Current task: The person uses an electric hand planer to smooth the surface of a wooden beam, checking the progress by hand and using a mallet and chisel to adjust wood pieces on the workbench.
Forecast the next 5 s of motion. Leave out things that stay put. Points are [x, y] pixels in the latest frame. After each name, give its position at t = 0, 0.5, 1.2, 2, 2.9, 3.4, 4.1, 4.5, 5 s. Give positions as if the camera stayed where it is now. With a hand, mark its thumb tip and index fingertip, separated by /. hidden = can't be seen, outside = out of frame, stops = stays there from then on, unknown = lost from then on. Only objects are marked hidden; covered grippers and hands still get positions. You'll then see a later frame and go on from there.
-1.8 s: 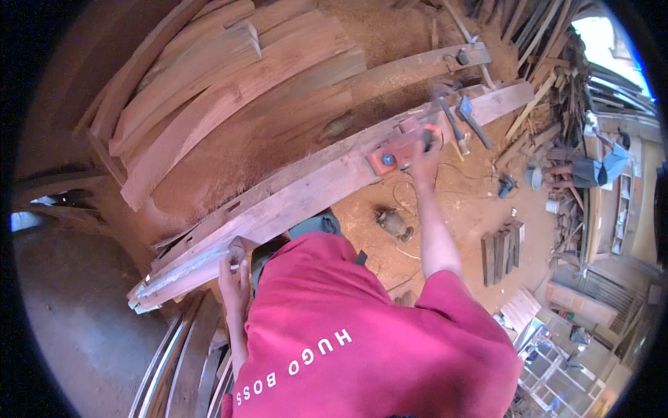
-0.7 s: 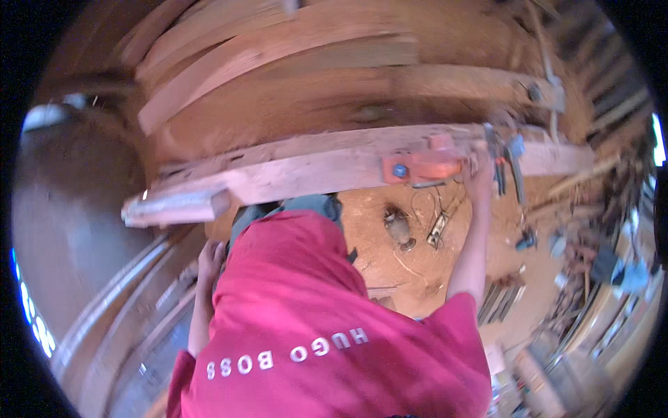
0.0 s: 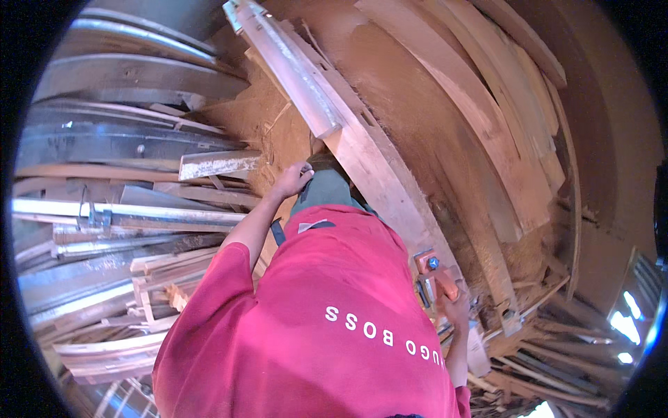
orange electric hand planer: [438, 278] [409, 187] [342, 150] [281, 57] [285, 68] [333, 141] [274, 51] [256, 24] [277, 58]
left hand: [312, 173]/[309, 170] [306, 143]/[306, 134] [290, 128]/[297, 104] [293, 136]/[300, 117] [282, 130]/[296, 115] [276, 122]/[290, 107] [287, 130]/[301, 116] [287, 128]/[298, 115] [281, 117]/[292, 107]
right hand: [444, 296]/[452, 287] [420, 195]/[414, 205] [347, 162]/[351, 160] [269, 47]/[279, 54] [276, 53]/[283, 58] [336, 151]/[341, 160] [263, 36]/[273, 49] [240, 7]/[250, 16] [266, 40]/[272, 43]

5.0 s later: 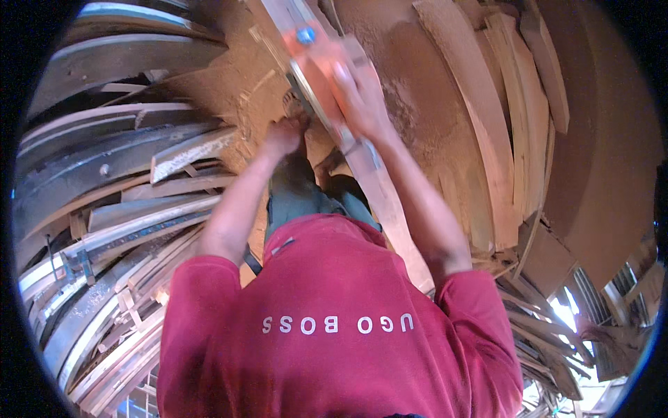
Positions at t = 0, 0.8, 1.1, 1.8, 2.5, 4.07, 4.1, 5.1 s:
orange electric hand planer: [324, 75] [345, 129] [343, 105] outside [377, 211] outside outside [467, 246]
left hand: [295, 129]/[307, 114] [285, 131]/[290, 117] [317, 163]/[325, 145] [323, 169]/[330, 155] [293, 139]/[308, 112] [322, 167]/[320, 159] [322, 166]/[319, 158] [346, 183]/[373, 174]
right hand: [339, 71]/[330, 61] [361, 150]/[357, 144] [354, 115]/[353, 117] outside [392, 238]/[387, 234] outside outside [476, 257]/[472, 262]

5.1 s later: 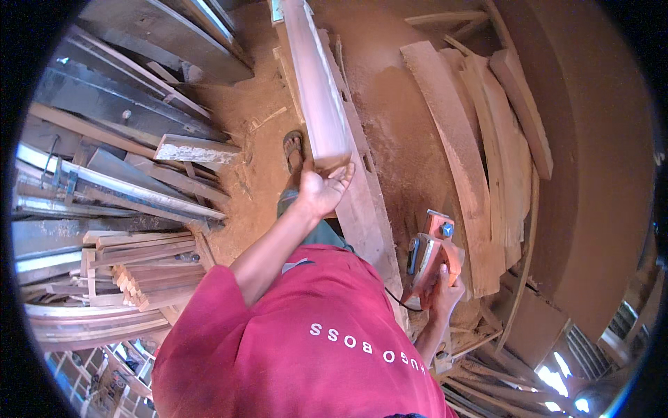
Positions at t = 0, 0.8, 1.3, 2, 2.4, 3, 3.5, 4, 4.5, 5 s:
orange electric hand planer: [434, 256] [423, 249] [423, 249] [422, 244] [384, 211] [354, 207] [351, 151] [358, 40] outside [361, 175]
short wooden beam with whitish face: [318, 94] [300, 42] [301, 45] [319, 100] [324, 112] [331, 99] stops
left hand: [313, 153]/[340, 156] [269, 85]/[320, 81] [266, 84]/[319, 81] [311, 160]/[339, 158] [314, 167]/[336, 176] [287, 125]/[307, 135] [297, 133]/[315, 146] [314, 128]/[335, 143] [310, 132]/[329, 147] [297, 127]/[319, 141]
right hand: [445, 268]/[441, 276] [431, 256]/[433, 256] [434, 253]/[433, 258] [428, 256]/[429, 259] [398, 233]/[390, 239] [364, 230]/[358, 233] [361, 159]/[359, 165] [353, 35]/[348, 50] outside [367, 192]/[368, 186]

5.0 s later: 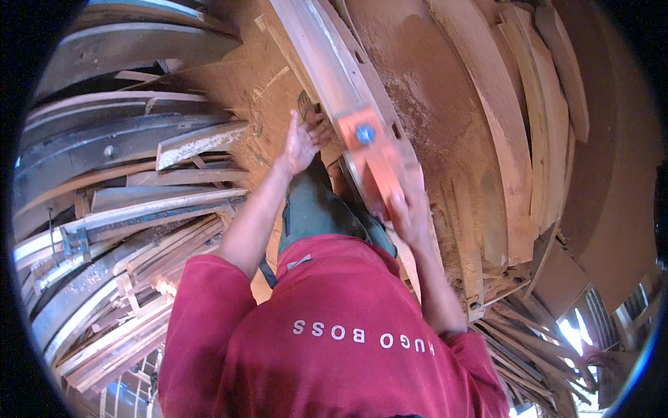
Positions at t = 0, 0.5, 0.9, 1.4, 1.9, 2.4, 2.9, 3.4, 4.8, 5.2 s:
orange electric hand planer: [378, 167] [376, 170] [344, 104] outside outside [459, 233] [462, 259] [469, 243] [453, 249] [452, 247]
short wooden beam with whitish face: [326, 68] [326, 68] [326, 68] [326, 68] [326, 68] [320, 67] [289, 68] [260, 63] [332, 85] [337, 85]
left hand: [294, 109]/[324, 116] [297, 114]/[323, 119] [304, 118]/[329, 124] [340, 127]/[336, 122] [326, 123]/[337, 127] [371, 127]/[317, 108] [293, 118]/[284, 105] [231, 97]/[257, 78] [334, 154]/[297, 134] [333, 145]/[335, 146]
right hand: [387, 192]/[388, 176] [393, 191]/[385, 193] [362, 104]/[362, 124] outside outside [498, 237]/[478, 232] [490, 270]/[472, 268] [490, 253]/[470, 254] [484, 259]/[464, 257] [482, 256]/[463, 255]

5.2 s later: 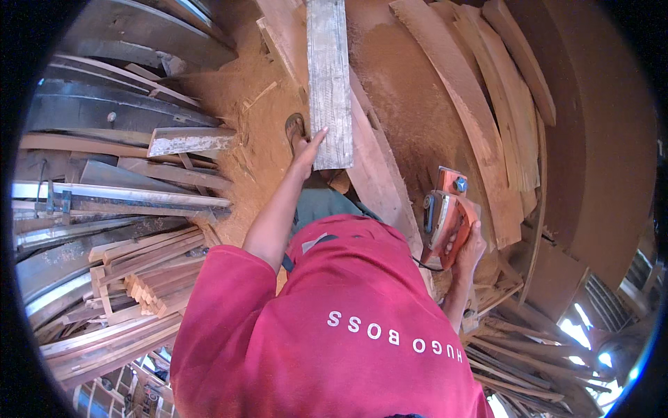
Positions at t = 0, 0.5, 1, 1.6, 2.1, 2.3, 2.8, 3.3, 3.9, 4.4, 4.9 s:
orange electric hand planer: [449, 219] [444, 221] [440, 211] [441, 213] [441, 208] [440, 211] [440, 214] [413, 151] [321, 53] [298, 1] [298, 5]
short wooden beam with whitish face: [330, 82] [310, 107] [304, 40] outside outside [306, 0] [321, 32] [305, 69] [296, 49] [310, 77] [305, 75]
left hand: [326, 132]/[326, 139] [318, 163]/[321, 164] [261, 88]/[292, 77] [257, 39]/[275, 26] [249, 43]/[275, 30] [249, 44]/[277, 33] [258, 66]/[287, 62] [316, 140]/[313, 133] [327, 160]/[317, 140] [332, 172]/[322, 159] [329, 167]/[320, 161]
right hand: [480, 222]/[461, 228] [472, 224]/[457, 231] [466, 212]/[453, 225] [468, 212]/[454, 224] [467, 207]/[457, 226] [466, 210]/[456, 230] [461, 215]/[452, 222] [426, 165]/[423, 176] [333, 56]/[328, 73] outside/[312, 7] [306, 1]/[307, 3]

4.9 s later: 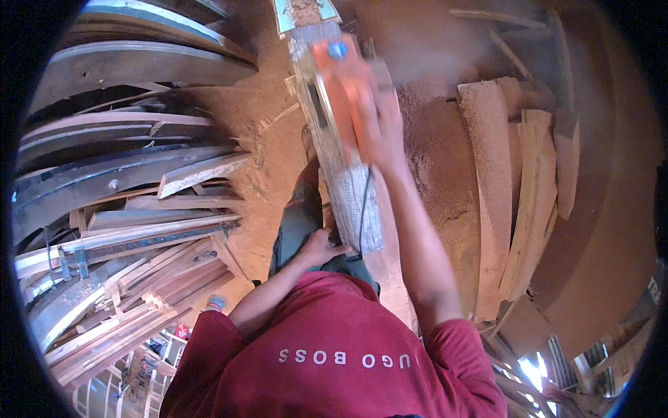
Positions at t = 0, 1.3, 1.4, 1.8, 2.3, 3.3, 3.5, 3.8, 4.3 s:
orange electric hand planer: [349, 92] [371, 178] [368, 155] [338, 21] [375, 203] [350, 71] [378, 195] [374, 166] [334, 19]
short wooden beam with whitish face: [338, 152] [333, 117] [337, 127] [345, 136] [337, 122] [348, 141] [339, 122] [338, 119] [344, 138]
right hand: [363, 97]/[361, 84] [381, 207]/[384, 183] [381, 175]/[378, 157] outside/[344, 14] [392, 231]/[383, 225] [361, 54]/[356, 54] [393, 219]/[387, 209] [387, 185]/[382, 175] outside/[343, 5]

